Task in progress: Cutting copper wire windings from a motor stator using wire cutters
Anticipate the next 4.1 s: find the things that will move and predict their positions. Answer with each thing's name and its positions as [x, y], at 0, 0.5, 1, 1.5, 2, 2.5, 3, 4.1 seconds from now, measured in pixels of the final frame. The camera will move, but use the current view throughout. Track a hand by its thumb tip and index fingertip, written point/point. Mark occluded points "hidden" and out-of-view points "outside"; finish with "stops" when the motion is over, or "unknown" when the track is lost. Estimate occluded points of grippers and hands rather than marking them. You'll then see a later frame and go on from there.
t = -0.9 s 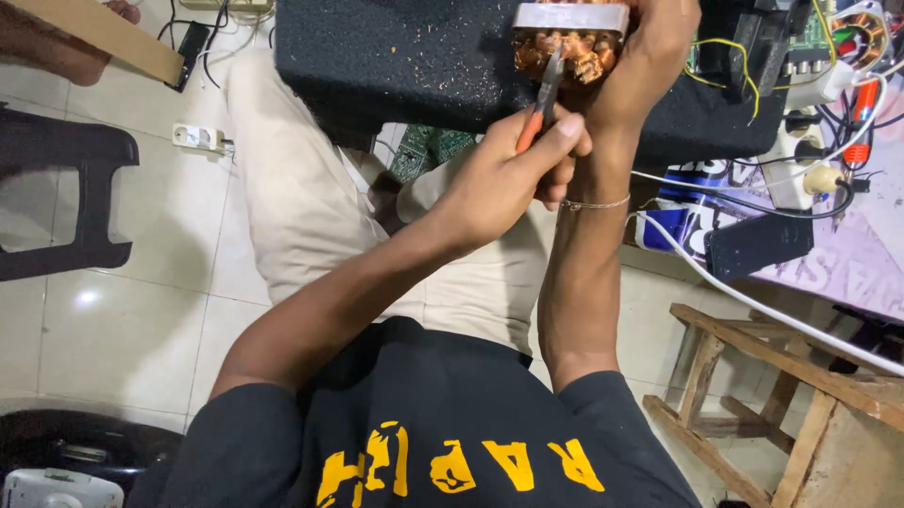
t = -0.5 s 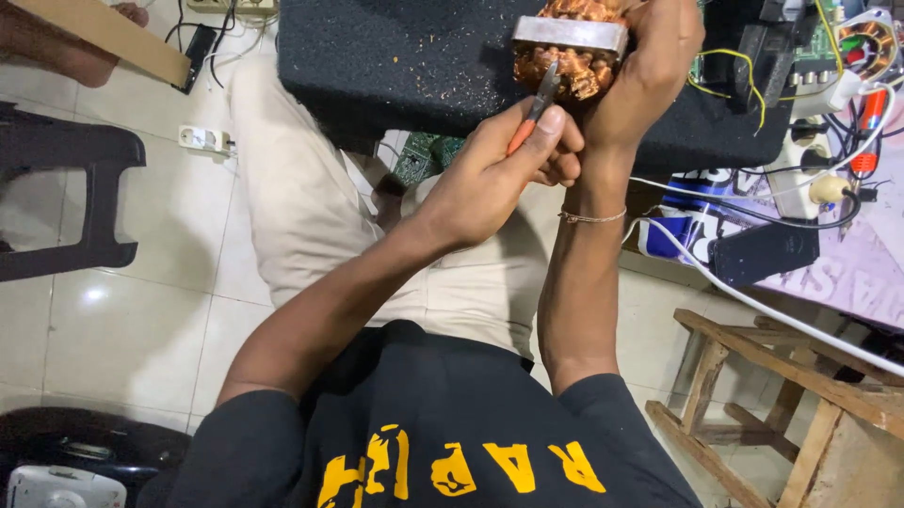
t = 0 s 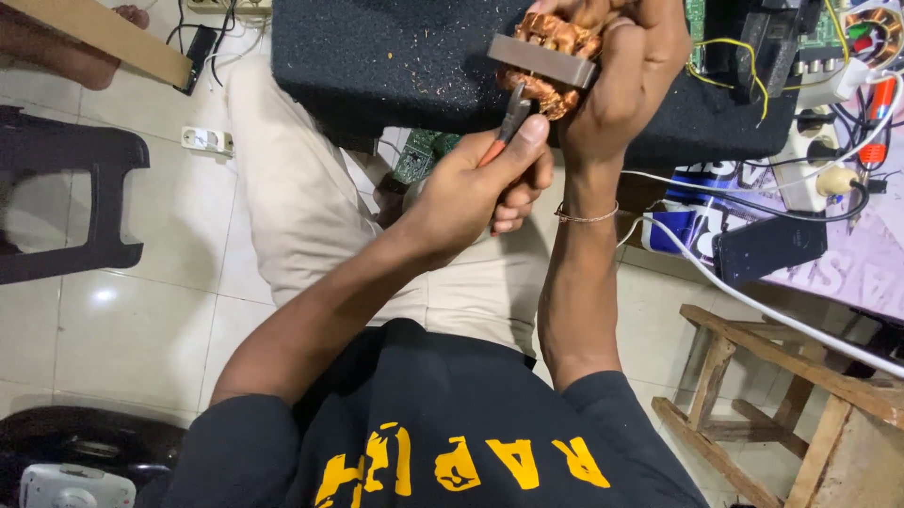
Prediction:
motor stator with copper windings: [545, 63] [533, 77] [514, 96] [515, 99] [528, 87] [523, 84] [513, 96] hidden
orange-handled wire cutters: [506, 133] [493, 161] [478, 169] [471, 173] [497, 176] [498, 167] [481, 172] [519, 109]
left hand: [535, 123]/[540, 188] [439, 105]/[524, 182] [464, 123]/[458, 214] [478, 115]/[440, 208] [481, 125]/[530, 216] [469, 108]/[531, 205] [472, 118]/[455, 207] [494, 81]/[517, 167]
right hand: [620, 16]/[586, 8] [600, 35]/[575, 36] [569, 64]/[549, 68] [557, 74]/[530, 69] [590, 38]/[559, 49] [586, 35]/[553, 39] [560, 63]/[529, 63] unknown

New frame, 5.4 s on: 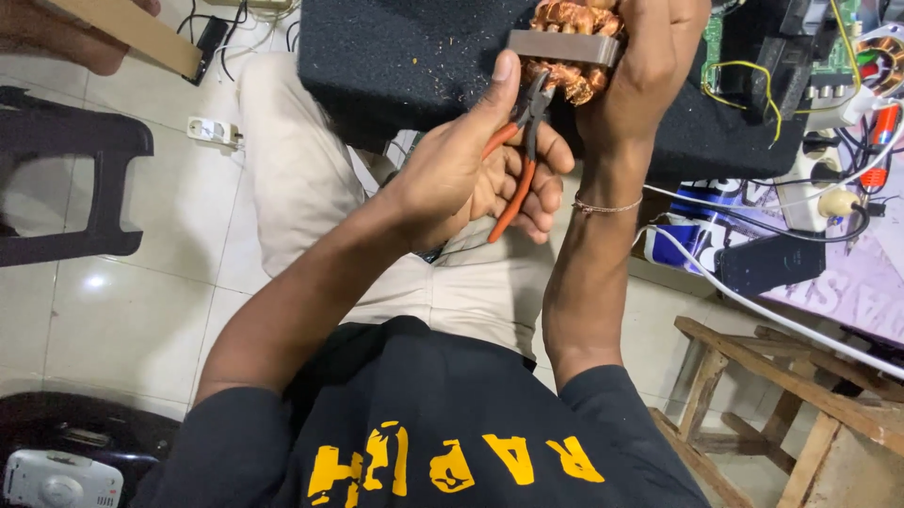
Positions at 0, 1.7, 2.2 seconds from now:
orange-handled wire cutters: [523, 138] [515, 138] [538, 117]
left hand: [493, 61]/[558, 170] [555, 147]/[544, 191] [528, 138]/[522, 113]
right hand: outside/[627, 1] [611, 3]/outside outside

